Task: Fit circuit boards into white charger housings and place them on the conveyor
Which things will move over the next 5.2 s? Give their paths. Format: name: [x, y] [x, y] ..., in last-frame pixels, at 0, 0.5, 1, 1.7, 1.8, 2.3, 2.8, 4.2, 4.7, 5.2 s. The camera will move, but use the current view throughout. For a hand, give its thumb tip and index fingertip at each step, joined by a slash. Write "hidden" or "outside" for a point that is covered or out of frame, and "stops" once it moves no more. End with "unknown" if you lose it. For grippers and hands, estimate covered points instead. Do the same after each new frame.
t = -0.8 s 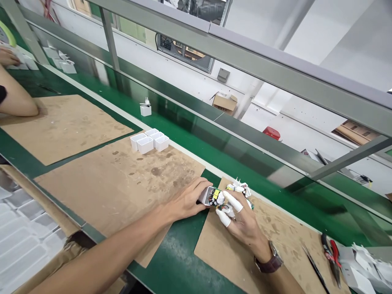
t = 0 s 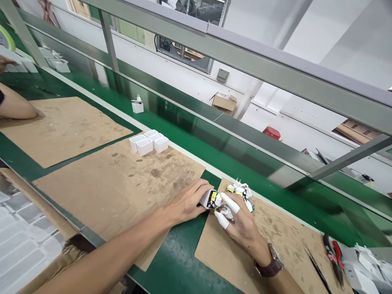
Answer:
circuit board with plug cap: [216, 199] [215, 198] [216, 197] [219, 201] [218, 202] [210, 192] [205, 201] [211, 205] [214, 201] [215, 199]
left hand: [207, 203]/[214, 190] [207, 203]/[215, 189] [209, 205]/[214, 190] [212, 209]/[218, 192] [214, 210]/[218, 192] [207, 192]/[213, 178] [205, 188]/[210, 178] [200, 198]/[211, 194] [204, 201]/[208, 191] [207, 198]/[209, 187]
right hand: [222, 211]/[223, 195] [223, 211]/[224, 193] [223, 209]/[223, 192] [222, 210]/[226, 186] [230, 205]/[226, 187] [217, 210]/[213, 195] [212, 211]/[207, 201] [209, 212]/[211, 193] [218, 210]/[218, 195] [216, 209]/[214, 195]

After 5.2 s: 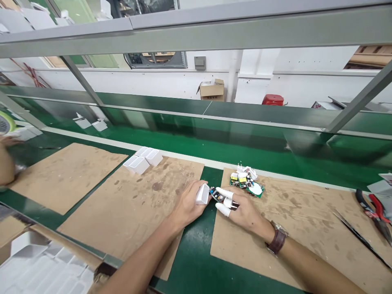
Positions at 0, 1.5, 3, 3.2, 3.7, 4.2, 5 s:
right hand: [220, 204]/[214, 192] [217, 210]/[217, 187] [224, 206]/[224, 186] [224, 207]/[223, 187] [222, 210]/[221, 189] stops

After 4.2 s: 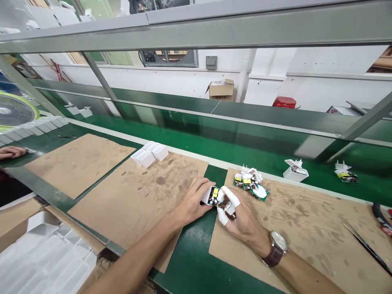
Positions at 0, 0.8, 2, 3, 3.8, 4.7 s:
circuit board with plug cap: [216, 196] [217, 195] [218, 196] [203, 195] [208, 192] [207, 190]
left hand: [212, 199]/[217, 185] [212, 199]/[216, 185] [216, 201]/[219, 185] [199, 186]/[205, 167] [204, 185]/[199, 163] [200, 178]/[199, 167]
right hand: [224, 209]/[224, 188] [225, 209]/[224, 188] [223, 208]/[222, 187] [211, 203]/[203, 195] [214, 201]/[206, 197] [213, 201]/[208, 191]

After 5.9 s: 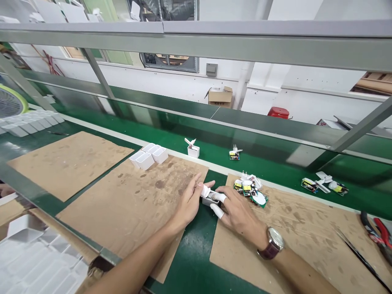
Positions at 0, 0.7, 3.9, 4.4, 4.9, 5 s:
white charger housing: [209, 201] [213, 195] [214, 152] [214, 147] [206, 145] [206, 145]
left hand: [202, 182]/[202, 173] [220, 207]/[213, 183] [221, 157]/[218, 152] [226, 148]/[222, 143] [200, 157]/[201, 145] [182, 158]/[182, 145]
right hand: [216, 204]/[213, 199] [222, 193]/[215, 192] unknown

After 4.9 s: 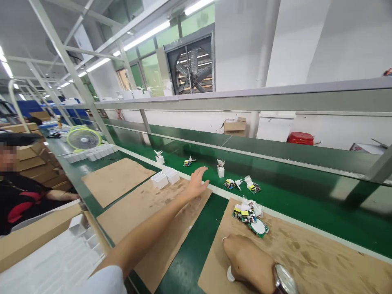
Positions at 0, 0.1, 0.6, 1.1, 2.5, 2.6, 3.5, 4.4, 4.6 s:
white charger housing: [161, 181] [161, 181] [162, 179] [212, 209] [214, 214] [214, 213] [217, 214] [210, 211] [210, 212]
circuit board with plug cap: [253, 187] [253, 187] [253, 187] [253, 187] [251, 220] [259, 242] [258, 262] [226, 215] [227, 215]
left hand: [206, 179]/[207, 168] [190, 179]/[191, 167] [166, 180]/[165, 181] [214, 217]/[212, 219] [217, 231]/[216, 215] [216, 227]/[217, 214] [214, 232]/[219, 201] [210, 219]/[216, 203] [211, 219]/[217, 203]
right hand: [234, 273]/[224, 260] [237, 274]/[228, 262] [237, 283]/[231, 263] [237, 282]/[234, 262] [243, 223]/[238, 205] [252, 248]/[245, 226] [254, 274]/[246, 242] [224, 221]/[213, 200] [226, 221]/[215, 199]

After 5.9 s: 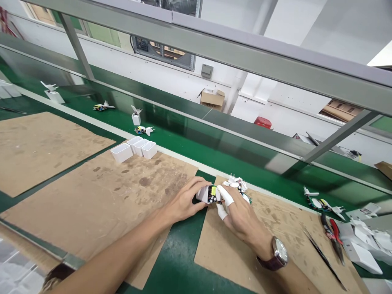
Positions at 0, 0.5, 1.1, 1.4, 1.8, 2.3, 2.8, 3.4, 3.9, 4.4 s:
circuit board with plug cap: [213, 194] [214, 193] [216, 193] [215, 195] [209, 187] [202, 188] [203, 183] [198, 188] [197, 189] hidden
left hand: [204, 201]/[212, 186] [206, 200]/[213, 186] [207, 199]/[213, 185] [208, 198]/[211, 184] [206, 196]/[207, 179] [198, 183]/[202, 170] [202, 185]/[200, 168] [199, 181]/[199, 173] [199, 181]/[198, 172] [210, 204]/[210, 181]
right hand: [224, 203]/[218, 184] [224, 202]/[217, 184] [223, 202]/[217, 182] [218, 203]/[213, 184] [218, 196]/[214, 185] [208, 203]/[200, 194] [208, 198]/[201, 189] [206, 201]/[200, 191] [205, 201]/[198, 192] [211, 194]/[205, 187]

